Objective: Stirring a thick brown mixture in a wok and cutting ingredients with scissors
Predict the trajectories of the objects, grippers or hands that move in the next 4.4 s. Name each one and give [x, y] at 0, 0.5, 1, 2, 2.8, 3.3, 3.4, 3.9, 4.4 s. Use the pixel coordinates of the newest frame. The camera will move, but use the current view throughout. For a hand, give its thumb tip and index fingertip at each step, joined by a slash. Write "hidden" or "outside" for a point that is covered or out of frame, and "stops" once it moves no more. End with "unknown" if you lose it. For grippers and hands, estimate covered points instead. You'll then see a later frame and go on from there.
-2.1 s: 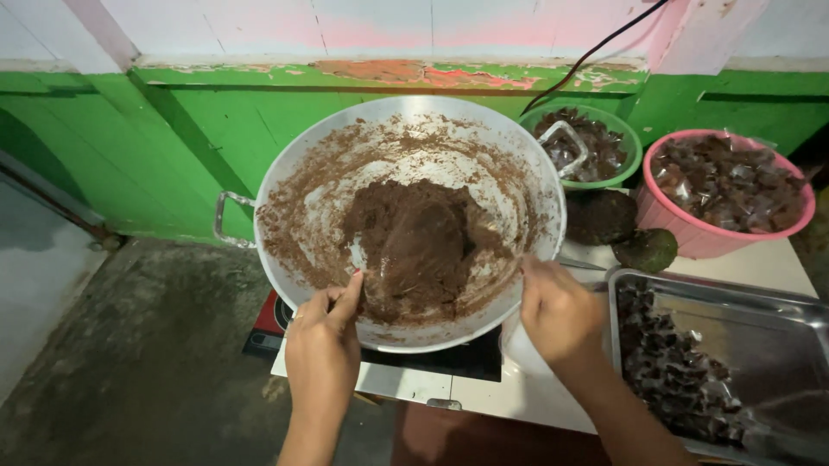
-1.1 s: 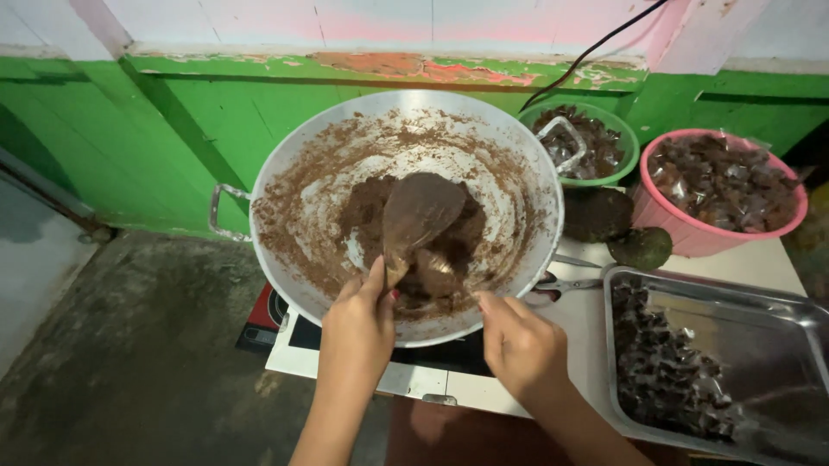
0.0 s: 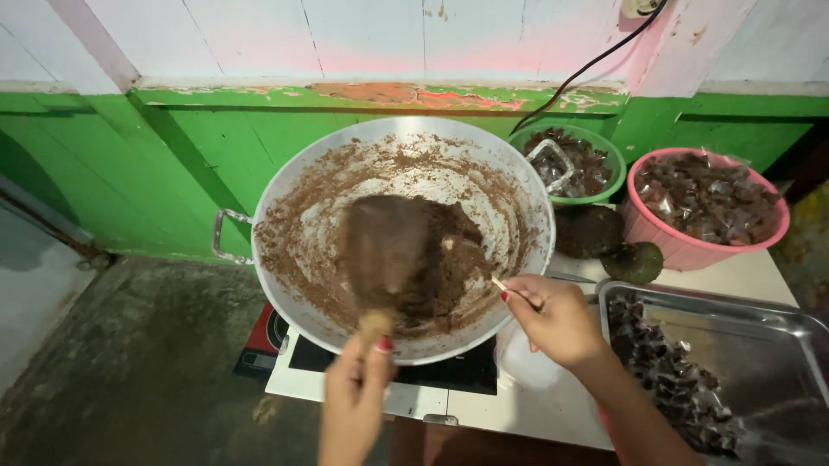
wooden spatula: [381, 291] [448, 289] [438, 295] [434, 307] [409, 297] [426, 305] [448, 310] [424, 310] [343, 299]
left hand: [381, 346]/[396, 329] [445, 338]/[441, 337] [436, 351]/[436, 333] [437, 362]/[432, 351] [413, 348]/[409, 351] [428, 362]/[424, 359] [451, 373]/[445, 360] [426, 365]/[423, 353] [343, 349]/[365, 366]
right hand: [509, 300]/[503, 294] [507, 302]/[502, 288] [509, 304]/[508, 291] [500, 307]/[498, 296] [511, 292]/[513, 280] [509, 286]/[503, 274] [505, 287]/[501, 272] [514, 293]/[509, 280] [512, 284]/[502, 271]

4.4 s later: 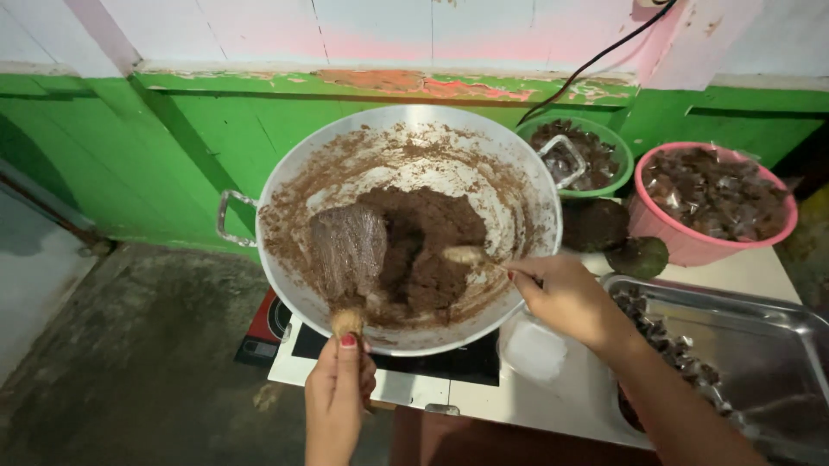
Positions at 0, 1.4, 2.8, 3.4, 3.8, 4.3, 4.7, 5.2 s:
wooden spatula: [347, 287] [283, 277] [289, 296] [279, 292] [277, 295] [274, 295] [276, 301] [283, 306]
metal spoon: [487, 263] [439, 247] [453, 293] [479, 199] [448, 257] [469, 235] [479, 245] [470, 213]
left hand: [347, 337]/[368, 354] [328, 324]/[319, 308] [330, 333]/[325, 325] [321, 333]/[315, 331] [321, 333]/[315, 332] [322, 333]/[314, 334] [326, 338]/[318, 341] [330, 341]/[325, 341]
right hand: [516, 275]/[507, 262] [467, 263]/[460, 258] [480, 310]/[471, 301] [485, 205]/[484, 208] [471, 267]/[483, 269] [486, 255]/[487, 251] [494, 274]/[498, 272] [480, 219]/[483, 225]

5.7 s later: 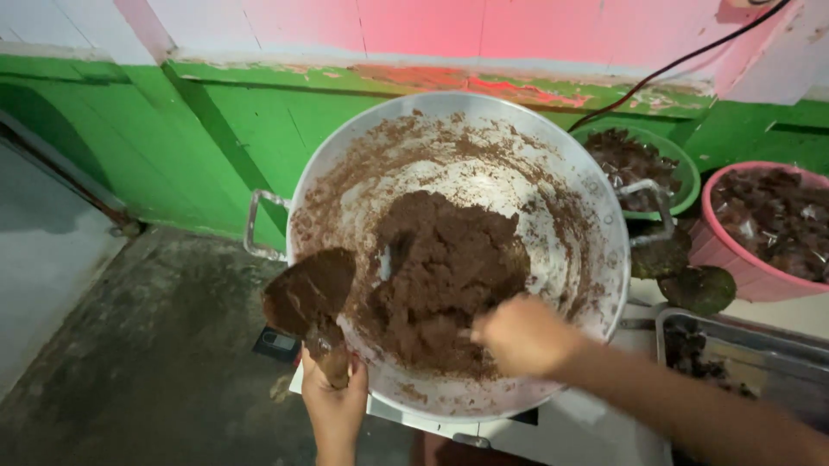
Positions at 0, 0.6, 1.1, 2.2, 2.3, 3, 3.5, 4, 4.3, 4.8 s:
wooden spatula: [319, 321] [314, 321] [312, 325] [318, 338] [315, 337] [306, 341] [308, 342] stops
metal spoon: [466, 333] [516, 245] [525, 317] [462, 275] [465, 284] [542, 229] [502, 248] [450, 250] [469, 311] [533, 239]
left hand: [357, 359]/[353, 358] [355, 366]/[345, 355] [364, 366]/[357, 367] [362, 370]/[357, 382] stops
right hand: [495, 341]/[495, 343] [538, 262]/[535, 260] [543, 326]/[541, 329] [474, 281]/[480, 286] [482, 292]/[491, 297] [556, 236]/[560, 241] [524, 261]/[523, 263] [478, 258]/[467, 254] [497, 318]/[504, 317] [566, 262]/[564, 267]

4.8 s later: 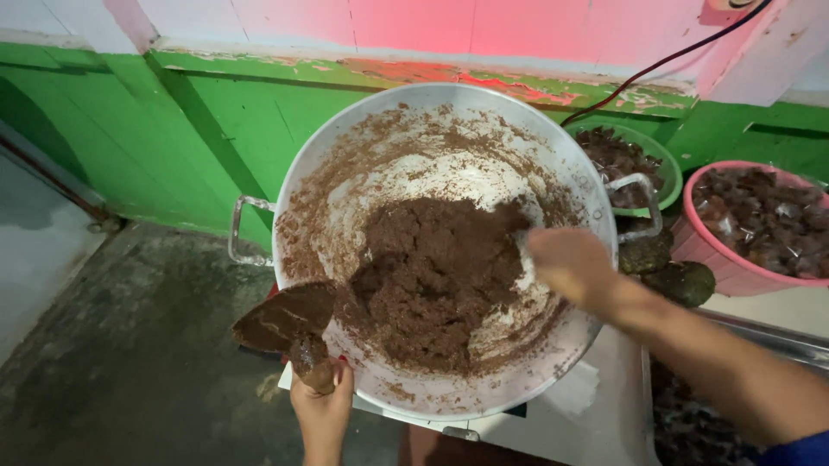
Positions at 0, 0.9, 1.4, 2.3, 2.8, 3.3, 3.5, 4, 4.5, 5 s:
metal spoon: [521, 236] [459, 255] [448, 287] [438, 257] [481, 311] [532, 218] [504, 295] [464, 343] [476, 258] [492, 331]
right hand: [553, 258]/[551, 263] [479, 260]/[474, 272] [488, 292]/[471, 288] [469, 262]/[457, 263] [514, 330]/[504, 317] [553, 231]/[554, 231] [521, 304]/[518, 310] [486, 350]/[476, 339] [513, 273]/[507, 268] [509, 333]/[513, 347]

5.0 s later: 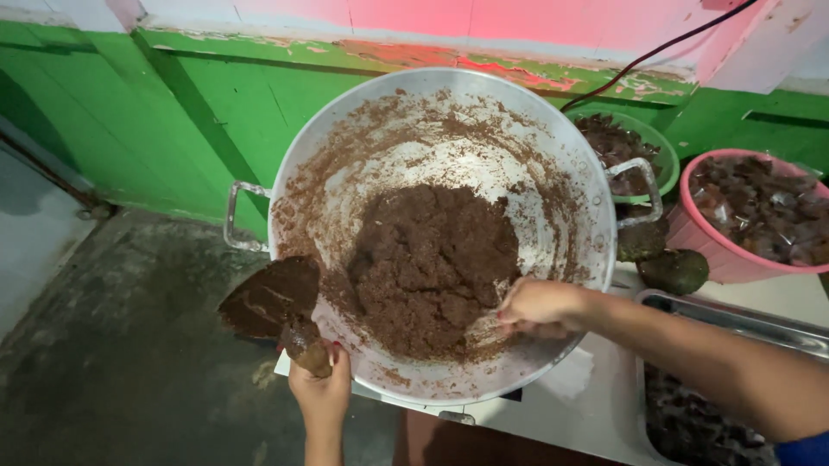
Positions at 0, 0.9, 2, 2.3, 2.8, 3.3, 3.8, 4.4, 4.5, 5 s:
wooden spatula: [288, 320] [298, 325] [295, 318] [289, 307] [294, 299] [287, 300] [290, 282] [295, 285] [297, 281] [301, 294]
metal spoon: [490, 317] [456, 297] [410, 280] [466, 244] [497, 251] [503, 245] [485, 233] [463, 210] [488, 220] [515, 275]
left hand: [340, 348]/[331, 352] [345, 351]/[339, 356] [342, 346]/[336, 353] [336, 342]/[330, 342] [336, 340]/[328, 341] [335, 337]/[330, 339] [335, 326]/[329, 330] [336, 329]/[331, 330] [335, 328]/[329, 325] [357, 332]/[344, 324]
right hand: [507, 319]/[510, 332] [485, 311]/[478, 304] [429, 287]/[431, 294] [488, 254]/[489, 266] [526, 272]/[532, 271] [538, 263]/[540, 264] [509, 244]/[511, 253] [480, 224]/[483, 234] [518, 229]/[520, 235] [543, 288]/[548, 279]

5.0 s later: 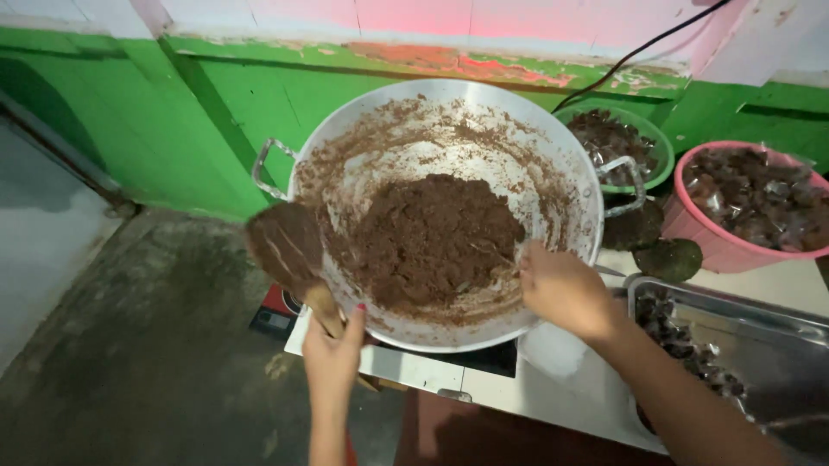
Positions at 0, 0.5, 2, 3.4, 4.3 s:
wooden spatula: [306, 274] [294, 258] [288, 244] [297, 263] [542, 265]
metal spoon: [505, 259] [494, 293] [476, 307] stops
left hand: [356, 309]/[345, 303] [344, 298]/[342, 294] [332, 282]/[329, 278] [337, 304]/[328, 309] [569, 281]/[586, 277]
right hand: [530, 269]/[535, 261] [517, 344]/[514, 327] [366, 384]/[394, 354] [443, 445]/[444, 421] [593, 326]/[606, 286]

